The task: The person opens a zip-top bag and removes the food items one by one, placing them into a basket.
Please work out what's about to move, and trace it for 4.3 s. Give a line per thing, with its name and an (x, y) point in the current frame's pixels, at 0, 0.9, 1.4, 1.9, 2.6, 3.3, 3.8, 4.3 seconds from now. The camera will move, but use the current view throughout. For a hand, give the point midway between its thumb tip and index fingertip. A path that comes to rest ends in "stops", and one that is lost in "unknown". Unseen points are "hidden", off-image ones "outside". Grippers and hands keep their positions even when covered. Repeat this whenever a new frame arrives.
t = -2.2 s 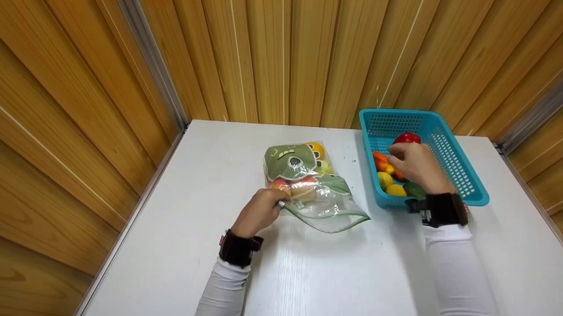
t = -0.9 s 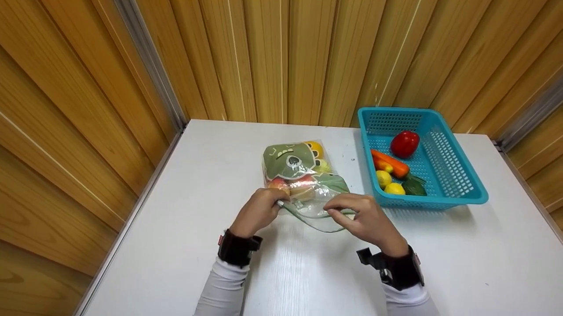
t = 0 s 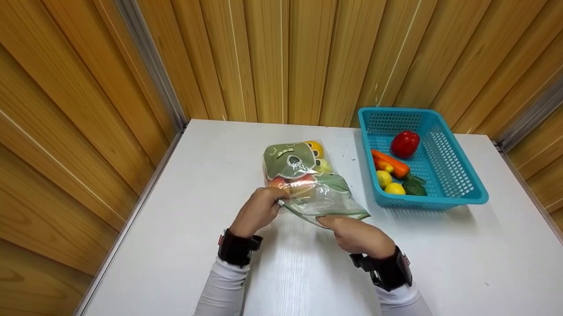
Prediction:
large pale yellow peach: (303, 186) (303, 186) (303, 186) (304, 185) (308, 190) (312, 194) (318, 207) (322, 219)
right hand: (329, 228) (316, 199) unknown

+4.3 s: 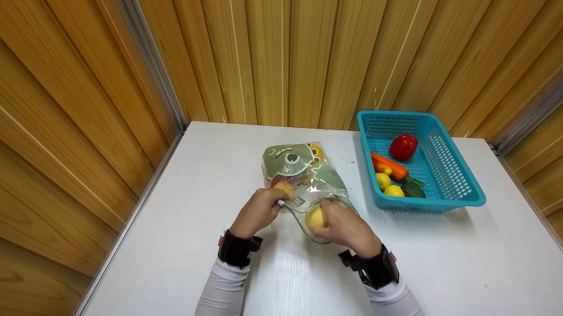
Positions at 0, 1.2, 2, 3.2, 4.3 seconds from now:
large pale yellow peach: (321, 219) (346, 216) (378, 191) (435, 174) (435, 185)
right hand: (323, 225) (349, 212) (385, 186) (446, 169) (442, 182)

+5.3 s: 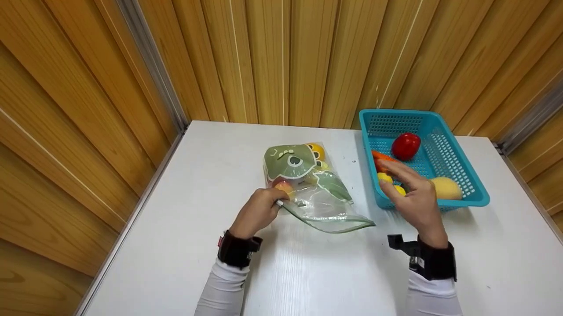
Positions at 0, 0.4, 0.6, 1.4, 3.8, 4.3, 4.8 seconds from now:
red and yellow apple: (283, 188) (283, 188) (283, 188) (283, 188) (290, 189) (299, 197) (308, 206)
right hand: (385, 175) (341, 222) (334, 234) (332, 227) (316, 186) unknown

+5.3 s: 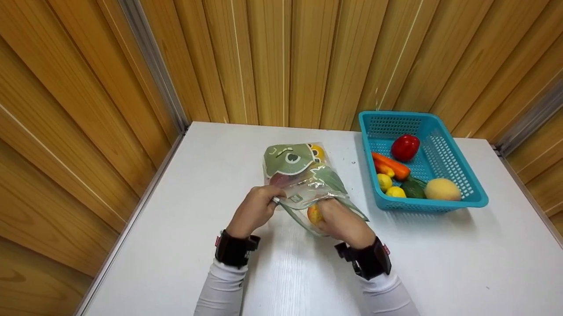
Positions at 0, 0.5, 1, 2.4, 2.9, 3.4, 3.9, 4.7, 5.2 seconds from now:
red and yellow apple: (318, 214) (325, 218) (333, 220) (394, 155) (412, 147) (418, 159) (421, 168) (423, 161) (423, 161)
right hand: (321, 215) (327, 221) (335, 222) (402, 156) (419, 147) (423, 160) (425, 155) (381, 174) (355, 198)

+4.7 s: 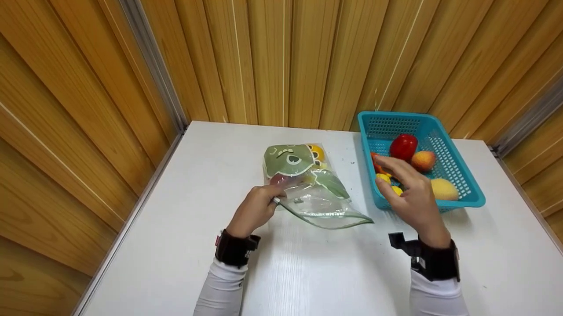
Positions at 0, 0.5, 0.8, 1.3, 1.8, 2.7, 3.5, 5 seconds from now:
yellow-green pear: (319, 166) (319, 166) (319, 166) (319, 166) (319, 166) (319, 166) (319, 166) (312, 177)
right hand: (381, 173) (355, 197) (346, 207) (335, 225) (330, 233) (326, 225) (316, 207) (318, 176)

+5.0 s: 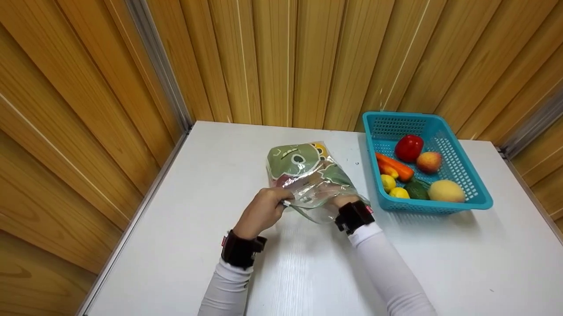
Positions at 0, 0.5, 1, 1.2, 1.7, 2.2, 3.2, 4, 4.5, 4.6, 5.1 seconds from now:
yellow-green pear: (317, 178) (315, 188) (316, 193) (319, 197) (330, 210) (335, 218) (346, 220) (379, 194) (404, 177) (407, 174) (415, 150)
right hand: (323, 177) (326, 184) (322, 190) (321, 197) (338, 219) (340, 227) (348, 224) (382, 196) (410, 178) (414, 174) (419, 151)

